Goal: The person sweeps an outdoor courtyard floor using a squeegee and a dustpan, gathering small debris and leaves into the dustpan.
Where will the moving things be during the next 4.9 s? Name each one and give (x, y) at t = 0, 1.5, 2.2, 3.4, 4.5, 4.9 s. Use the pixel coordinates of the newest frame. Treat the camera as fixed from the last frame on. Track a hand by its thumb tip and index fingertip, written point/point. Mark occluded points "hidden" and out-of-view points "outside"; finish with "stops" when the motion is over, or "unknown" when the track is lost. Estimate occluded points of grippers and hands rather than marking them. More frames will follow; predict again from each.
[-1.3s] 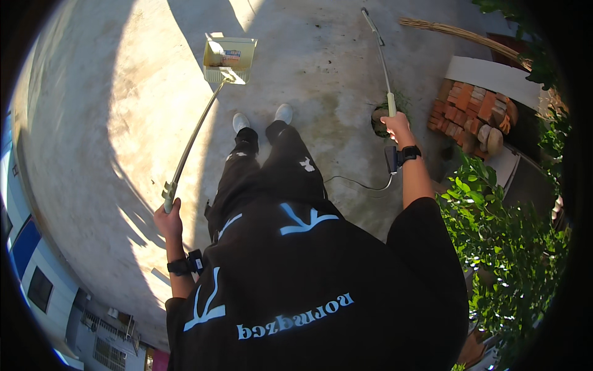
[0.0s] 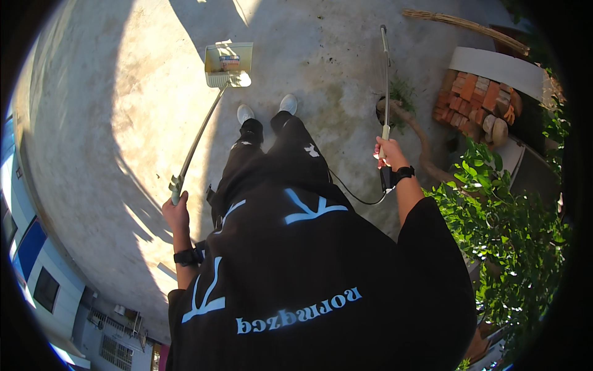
pale green long-handled dustpan: (228, 67) (250, 59) (245, 53) (253, 59) (202, 76) (219, 62)
long-handled squeegee broom: (387, 88) (363, 103) (371, 56) (348, 114) (336, 106) (342, 107)
left hand: (185, 192)/(182, 205) (196, 184)/(191, 197) (193, 180)/(189, 193) (187, 157)/(181, 167) (169, 167)/(166, 176) (171, 152)/(166, 161)
right hand: (377, 139)/(378, 147) (349, 155)/(349, 156) (367, 118)/(369, 121) (353, 159)/(346, 167) (341, 146)/(334, 153) (353, 145)/(344, 152)

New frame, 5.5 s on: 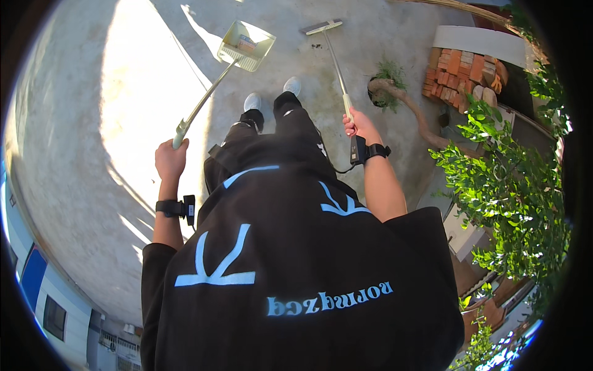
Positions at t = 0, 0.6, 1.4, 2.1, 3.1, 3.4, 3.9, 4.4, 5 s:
pale green long-handled dustpan: (245, 48) (256, 41) (253, 51) (270, 51) stops
long-handled squeegee broom: (337, 70) (355, 92) (354, 90) (359, 97) (320, 81) (334, 77) (321, 76) (304, 82) (306, 84)
left hand: (186, 140)/(180, 149) (193, 128)/(187, 135) (196, 119)/(189, 126) (245, 47)/(242, 46) (250, 37)/(245, 37) (248, 38)/(243, 39) (251, 37)/(243, 39) (246, 39)/(240, 40) (247, 40)/(241, 40)
right hand: (350, 107)/(345, 116) (368, 132)/(361, 139) (367, 133)/(363, 142) (354, 140)/(356, 143) (343, 140)/(346, 144) (384, 141)/(385, 141) (364, 132)/(367, 135) (337, 141)/(338, 143) (340, 146)/(342, 149)

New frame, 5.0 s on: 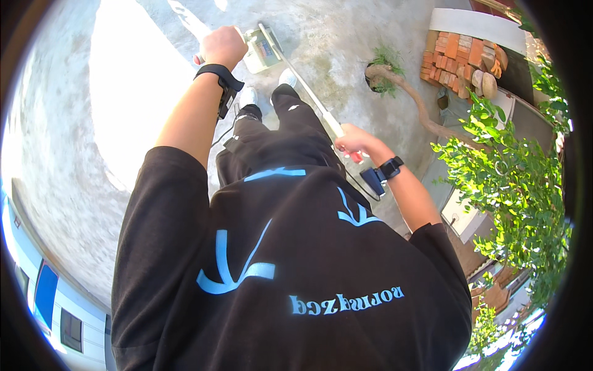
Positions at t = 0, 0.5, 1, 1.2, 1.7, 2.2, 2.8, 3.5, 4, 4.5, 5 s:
pale green long-handled dustpan: (259, 51) (258, 53) (261, 56) (257, 56) (256, 60) (252, 60) (234, 73) (236, 87) stops
long-handled squeegee broom: (304, 83) (330, 75) (303, 81) (322, 76) (312, 86) (345, 92) (357, 109) (299, 106) (308, 102) (292, 103) (302, 100)
left hand: (238, 44)/(231, 44) (239, 44)/(232, 45) (242, 49)/(236, 48) (239, 48)/(236, 47) (235, 55)/(233, 55) (199, 116)/(192, 119) (177, 153)/(174, 157) (208, 99)/(205, 96) (194, 97)/(193, 95) (206, 95)/(203, 93) (201, 100)/(200, 98)
right hand: (342, 145)/(345, 147) (370, 144)/(372, 141) (348, 132)/(350, 134) (375, 130)/(374, 129) (354, 143)/(352, 143) (368, 150)/(365, 147) (369, 146)/(368, 149) (316, 159)/(318, 163) (367, 157)/(362, 154) (317, 168)/(319, 166) (341, 159)/(340, 153)

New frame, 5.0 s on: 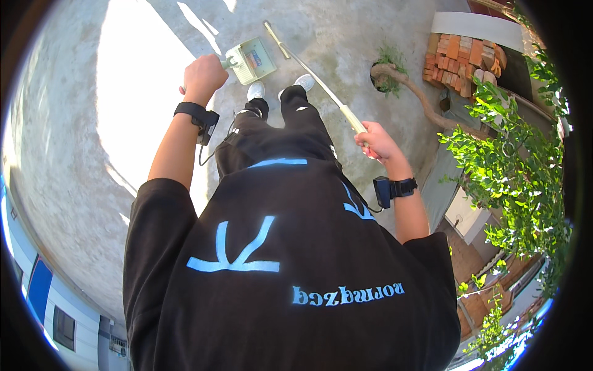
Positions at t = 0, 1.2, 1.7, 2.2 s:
pale green long-handled dustpan: (249, 61) (244, 52) (243, 11) outside
long-handled squeegee broom: (317, 80) (368, 65) (384, 18) (341, 25)
left hand: (216, 73)/(214, 72) (182, 126)/(177, 132) (192, 83)/(185, 91) (209, 24)/(204, 30)
right hand: (356, 139)/(354, 134) (384, 118)/(379, 114) (380, 49)/(381, 51) (369, 82)/(373, 74)

